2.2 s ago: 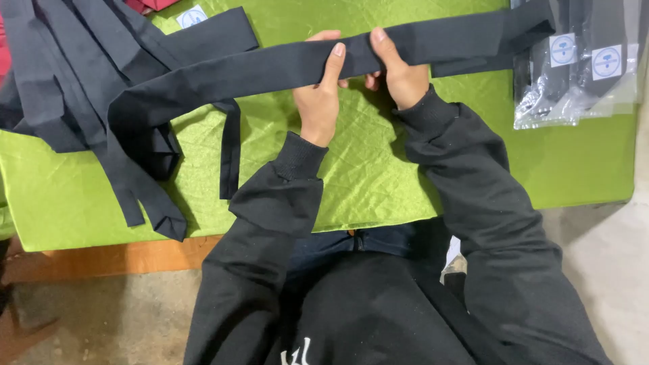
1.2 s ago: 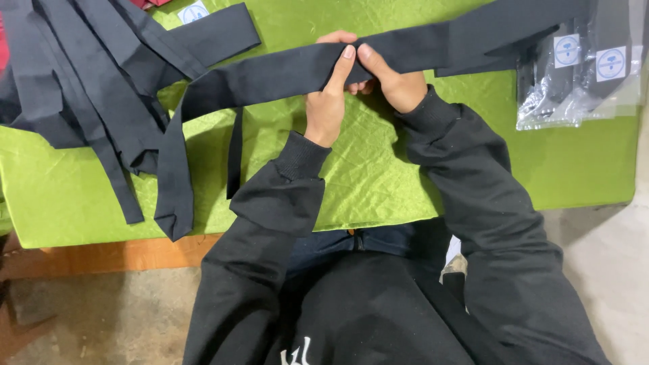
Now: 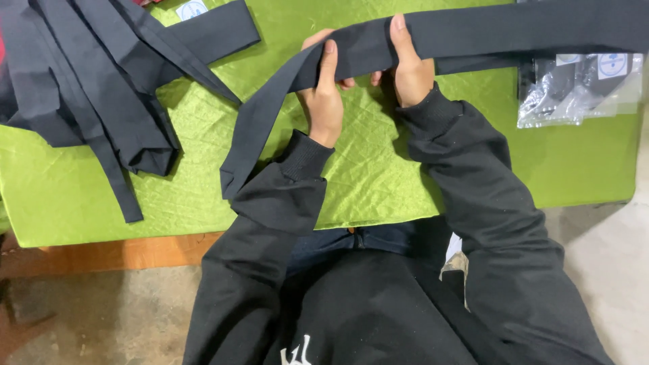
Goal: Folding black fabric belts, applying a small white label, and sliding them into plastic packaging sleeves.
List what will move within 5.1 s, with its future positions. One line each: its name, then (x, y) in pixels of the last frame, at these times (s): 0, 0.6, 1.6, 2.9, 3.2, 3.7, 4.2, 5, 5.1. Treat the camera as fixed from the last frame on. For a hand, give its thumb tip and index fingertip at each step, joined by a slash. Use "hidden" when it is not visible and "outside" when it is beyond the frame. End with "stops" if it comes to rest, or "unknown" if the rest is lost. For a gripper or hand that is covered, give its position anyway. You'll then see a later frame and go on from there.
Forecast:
long black fabric belt with pointed end: (482, 30) (482, 66) (486, 48) (496, 49) stops
left hand: (331, 49)/(335, 37) (334, 54)/(342, 44) (345, 59)/(344, 43) (350, 46)/(363, 55) (376, 68)/(381, 70) (366, 56)/(382, 62) (346, 43)/(389, 53) (386, 85)/(395, 66) (375, 88)/(388, 70)
right hand: (396, 21)/(380, 42) (395, 24)/(378, 46) (401, 23)/(383, 22) (371, 40)/(366, 30) (375, 31)/(372, 21) (367, 44)/(373, 63) (356, 54)/(360, 64) (378, 22)/(392, 61) (352, 63)/(355, 48)

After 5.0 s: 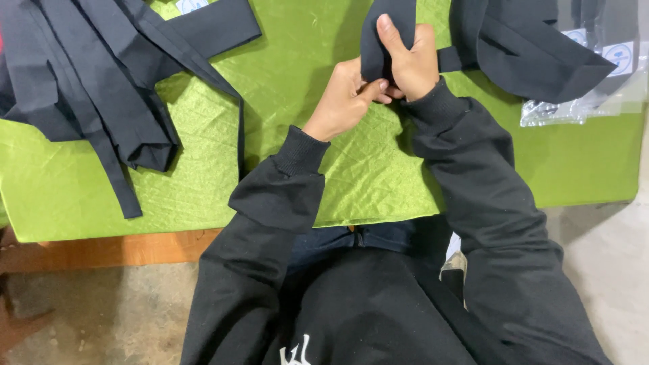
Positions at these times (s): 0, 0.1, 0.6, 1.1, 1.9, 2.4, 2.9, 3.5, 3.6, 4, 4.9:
long black fabric belt with pointed end: (502, 46) (502, 47) (501, 42) (502, 37) (491, 35) (378, 30) (293, 33) (267, 29) (286, 59) (286, 53) (288, 51)
left hand: (388, 83)/(398, 64) (378, 85)/(391, 67) (376, 93)/(389, 74) (369, 52)/(375, 55) (361, 43)/(359, 18) (320, 35)/(302, 51) (247, 31)/(196, 30) (301, 34)/(331, 15) (347, 40)/(365, 19) (349, 39)/(334, 7) (334, 33)/(339, 28)
right hand: (381, 19)/(395, 58) (355, 60)/(358, 45) (363, 43)/(354, 56) (423, 1)/(432, 51) (362, 71)/(360, 71) (400, 20)/(392, 26) outside (407, 17)/(395, 39) (413, 44)/(404, 63) (381, 35)/(372, 33) (369, 39)/(375, 53)

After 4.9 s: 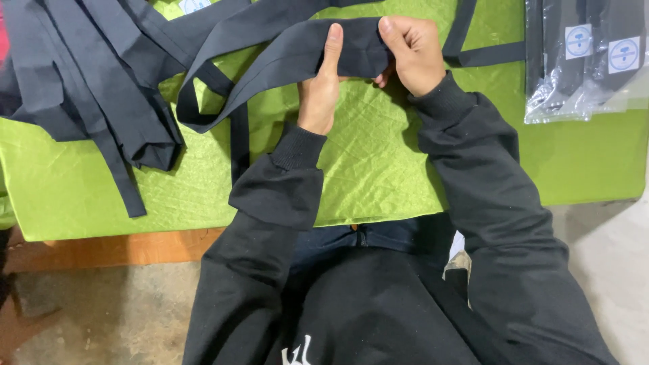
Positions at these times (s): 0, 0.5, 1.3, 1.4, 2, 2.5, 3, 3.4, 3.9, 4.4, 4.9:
long black fabric belt with pointed end: (289, 51) (296, 44) (297, 41) (296, 40) (295, 44) (305, 48) (314, 49) (314, 50) (323, 57) (324, 54) (355, 42)
left hand: (335, 32)/(340, 27) (340, 31)/(341, 24) (330, 27)/(334, 20) (328, 28)/(324, 15) (327, 36)/(314, 18) (335, 36)/(318, 12) (344, 37)/(338, 13) (346, 39)/(345, 13) (362, 48)/(353, 12) (339, 41)/(330, 18) (343, 40)/(331, 21)
right hand: (370, 38)/(376, 52) (376, 34)/(376, 52) (377, 33)/(367, 57) (384, 18)/(372, 58) (381, 32)/(381, 44) (389, 36)/(372, 29) (399, 13)/(381, 26) (376, 35)/(371, 47) (380, 31)/(379, 23) (415, 10)/(378, 12) (411, 12)/(405, 13)

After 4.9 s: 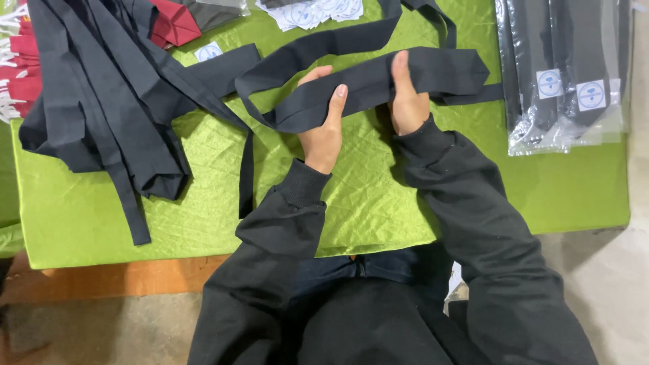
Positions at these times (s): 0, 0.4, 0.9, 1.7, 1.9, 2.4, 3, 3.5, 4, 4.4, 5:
long black fabric belt with pointed end: (350, 86) (350, 87) (356, 84) (352, 96) (353, 95) (362, 100) (370, 83) (365, 88) (372, 90) (383, 105) (373, 81)
left hand: (339, 85)/(328, 70) (330, 85)/(323, 72) (325, 83)/(311, 66) (321, 84)/(317, 74) (311, 82)/(307, 77) (328, 83)/(329, 81) (325, 82)/(319, 70) (297, 82)/(254, 62) (334, 84)/(333, 67) (296, 76)/(321, 72) (316, 77)/(321, 65)
right hand: (398, 62)/(395, 61) (377, 76)/(368, 73) (387, 64)/(390, 53) (361, 84)/(352, 75) (364, 81)/(364, 80) (376, 79)/(367, 73) (390, 72)/(383, 60) (385, 86)/(403, 84) (400, 62)/(384, 55) (407, 65)/(371, 58) (374, 93)/(365, 81)

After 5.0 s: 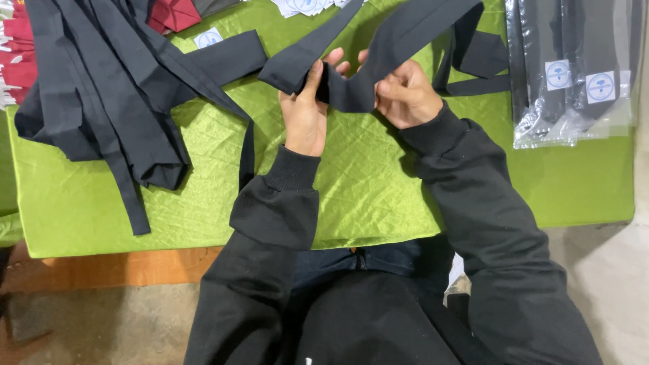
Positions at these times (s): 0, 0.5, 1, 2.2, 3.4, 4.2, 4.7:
long black fabric belt with pointed end: (377, 69) (385, 74) (397, 60) (392, 72) (387, 65) (388, 61) (411, 66)
left hand: (319, 65)/(324, 52) (316, 65)/(317, 46) (344, 74)/(320, 52) (315, 71)/(285, 54) (318, 68)/(306, 49) (329, 70)/(313, 67) (331, 70)/(303, 52)
right hand: (378, 81)/(370, 69) (381, 80)/(367, 48) (384, 58)/(359, 70) (392, 57)/(374, 87) (399, 52)/(366, 80) (401, 48)/(372, 79) (385, 55)/(369, 82)

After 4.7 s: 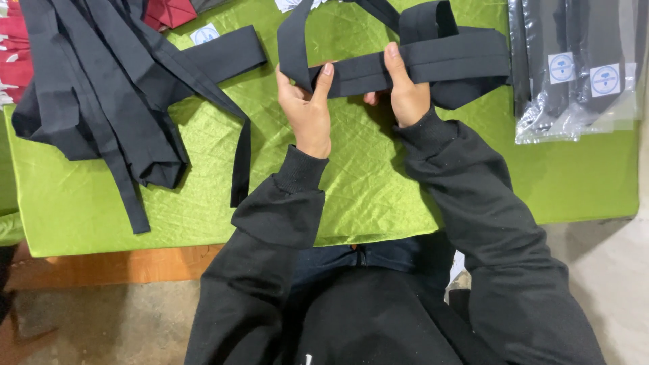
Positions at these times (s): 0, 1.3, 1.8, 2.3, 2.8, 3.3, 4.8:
long black fabric belt with pointed end: (411, 61) (430, 65) (440, 56) (451, 53) (461, 46) (464, 48) (473, 74)
left hand: (329, 65)/(301, 47) (325, 70)/(322, 57) (326, 72)/(325, 60) (324, 75)/(322, 63) (348, 76)/(329, 69) (324, 74)/(323, 63) (336, 76)/(333, 68)
right hand: (384, 49)/(368, 78) (361, 70)/(357, 85) (367, 68)/(356, 76) (386, 52)/(368, 82) (358, 74)/(360, 82) (364, 73)/(356, 76) (355, 75)/(360, 91)

